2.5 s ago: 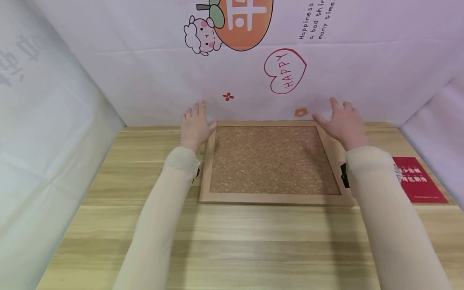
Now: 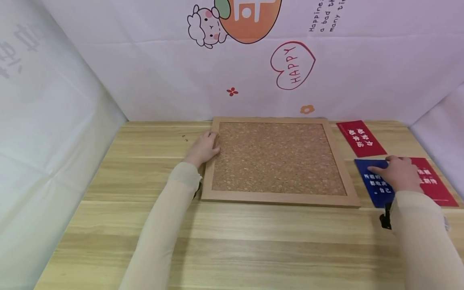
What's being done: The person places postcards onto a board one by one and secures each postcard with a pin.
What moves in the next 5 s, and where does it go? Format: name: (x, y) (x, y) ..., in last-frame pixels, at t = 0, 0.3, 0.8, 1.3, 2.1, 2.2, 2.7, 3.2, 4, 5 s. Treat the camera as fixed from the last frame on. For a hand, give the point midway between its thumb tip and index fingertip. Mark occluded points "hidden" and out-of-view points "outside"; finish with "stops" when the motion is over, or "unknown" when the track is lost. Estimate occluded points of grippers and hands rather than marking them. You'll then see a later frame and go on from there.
blue postcard with white text: (379, 183) (378, 182) (378, 183) (377, 183) (374, 182) (374, 181) (375, 178) (379, 177) (369, 158) (325, 147)
right hand: (384, 164) (385, 166) (386, 166) (388, 166) (389, 168) (389, 169) (392, 163) (394, 161) (381, 140) (340, 132)

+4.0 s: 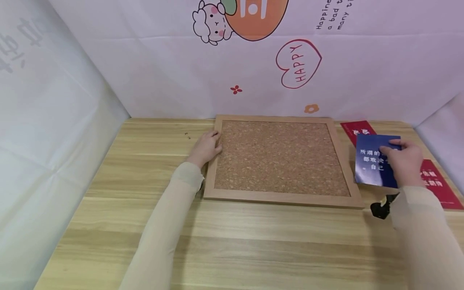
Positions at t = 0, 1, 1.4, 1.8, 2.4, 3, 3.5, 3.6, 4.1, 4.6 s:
blue postcard with white text: (378, 160) (333, 148) (311, 146) (292, 146) (261, 152) (248, 157) (241, 159) (239, 160) (236, 161) (235, 161)
right hand: (387, 140) (344, 132) (322, 132) (304, 134) (272, 141) (258, 145) (252, 147) (251, 147) (247, 149) (247, 149)

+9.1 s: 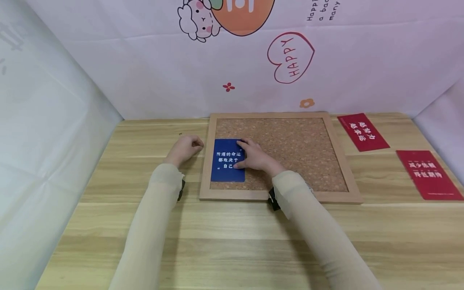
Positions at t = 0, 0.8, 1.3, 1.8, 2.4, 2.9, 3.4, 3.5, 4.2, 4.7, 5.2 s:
small metal pushpin: hidden (208, 133) (222, 135) (228, 137) stops
left hand: (207, 147) (214, 134) (226, 134) (232, 136) (234, 138) (235, 140) (235, 139) (235, 138) (232, 141) stops

